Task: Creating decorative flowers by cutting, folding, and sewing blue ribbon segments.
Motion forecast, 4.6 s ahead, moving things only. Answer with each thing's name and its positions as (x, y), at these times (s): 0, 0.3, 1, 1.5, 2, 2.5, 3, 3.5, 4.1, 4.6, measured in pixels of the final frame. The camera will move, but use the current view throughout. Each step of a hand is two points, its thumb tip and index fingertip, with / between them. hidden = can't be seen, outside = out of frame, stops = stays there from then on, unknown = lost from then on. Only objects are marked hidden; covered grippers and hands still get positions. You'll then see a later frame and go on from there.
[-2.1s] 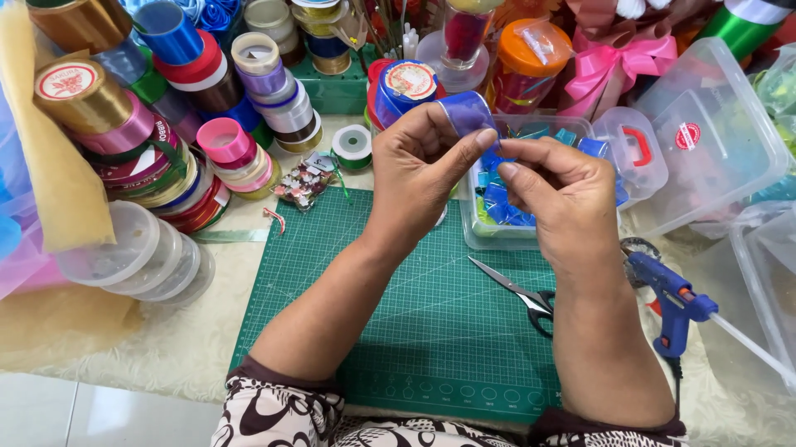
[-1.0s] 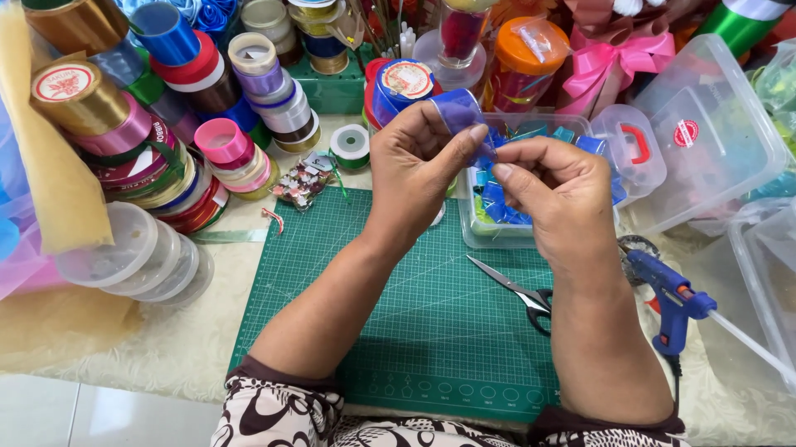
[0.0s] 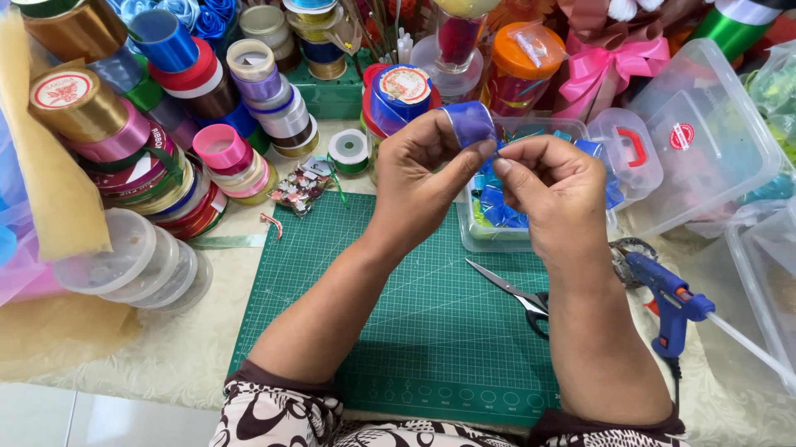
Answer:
left hand: (484, 148)/(478, 134) (493, 145)/(488, 129) (488, 145)/(480, 129) (499, 155)/(494, 141) (484, 140)/(478, 134) (490, 146)/(488, 126) (496, 142)/(490, 136) (494, 142)/(489, 135) (502, 151)/(497, 134) (490, 139)/(487, 133)
right hand: (499, 161)/(499, 155) (502, 162)/(502, 148) (504, 168)/(505, 156) (505, 162)/(507, 145) (502, 168)/(504, 154) (509, 159)/(511, 151) (506, 160)/(507, 145) (503, 165)/(503, 152) (508, 158)/(507, 141) (504, 165)/(502, 151)

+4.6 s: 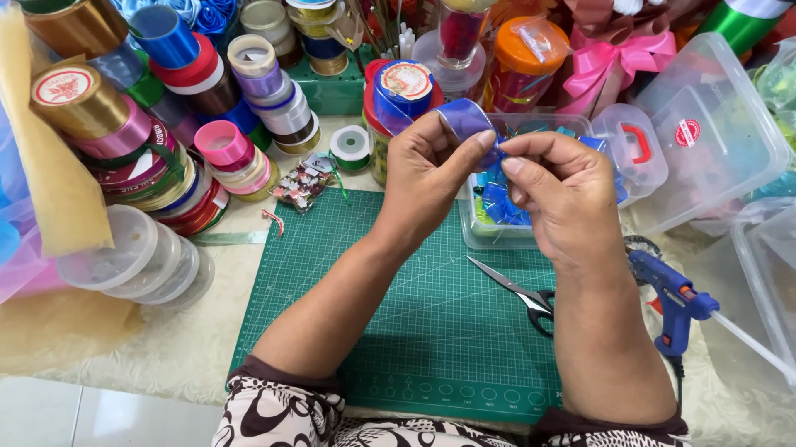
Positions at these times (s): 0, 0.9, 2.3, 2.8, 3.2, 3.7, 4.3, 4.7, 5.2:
left hand: (493, 135)/(489, 128) (493, 135)/(487, 131) (487, 130)/(488, 113) (495, 134)/(490, 124) (493, 135)/(489, 126) (492, 139)/(485, 132) (489, 126)/(486, 119) (493, 139)/(486, 145) (492, 139)/(483, 146)

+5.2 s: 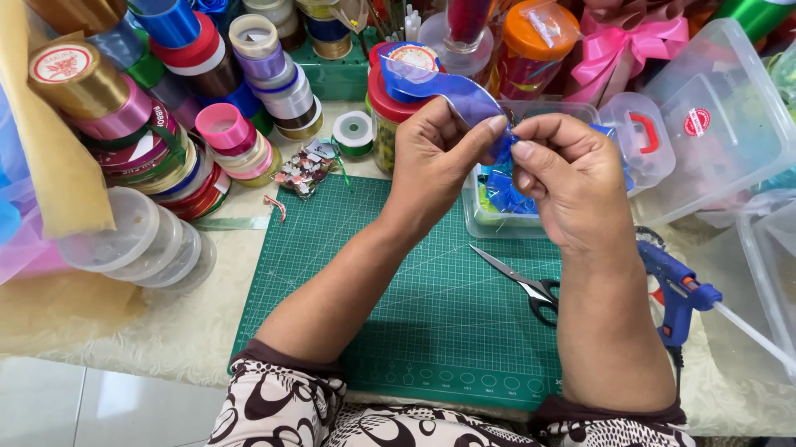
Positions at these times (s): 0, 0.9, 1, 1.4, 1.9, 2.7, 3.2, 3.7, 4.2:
left hand: (500, 123)/(490, 130) (498, 106)/(493, 111) (499, 110)/(494, 116) (499, 115)/(494, 119) (502, 120)/(493, 122) (500, 110)/(497, 105) (497, 119)/(495, 114) (499, 118)/(495, 118) (499, 119)/(490, 127)

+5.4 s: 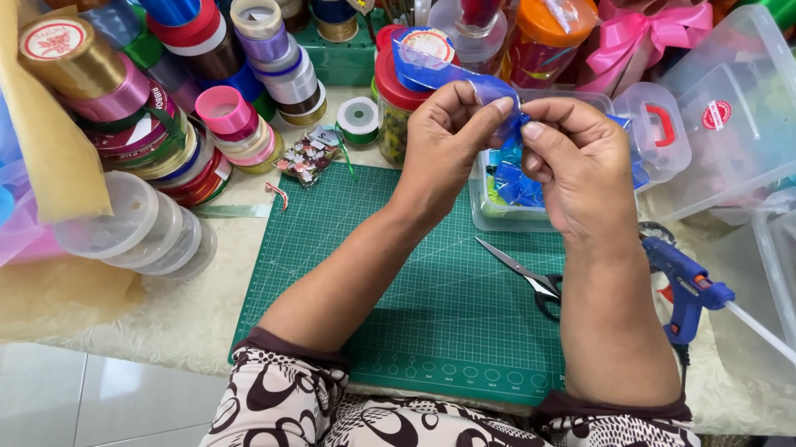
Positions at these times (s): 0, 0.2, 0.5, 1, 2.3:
left hand: (507, 105)/(498, 113) (511, 108)/(498, 117) (508, 109)/(492, 120) (513, 100)/(501, 112) (502, 103)/(508, 84)

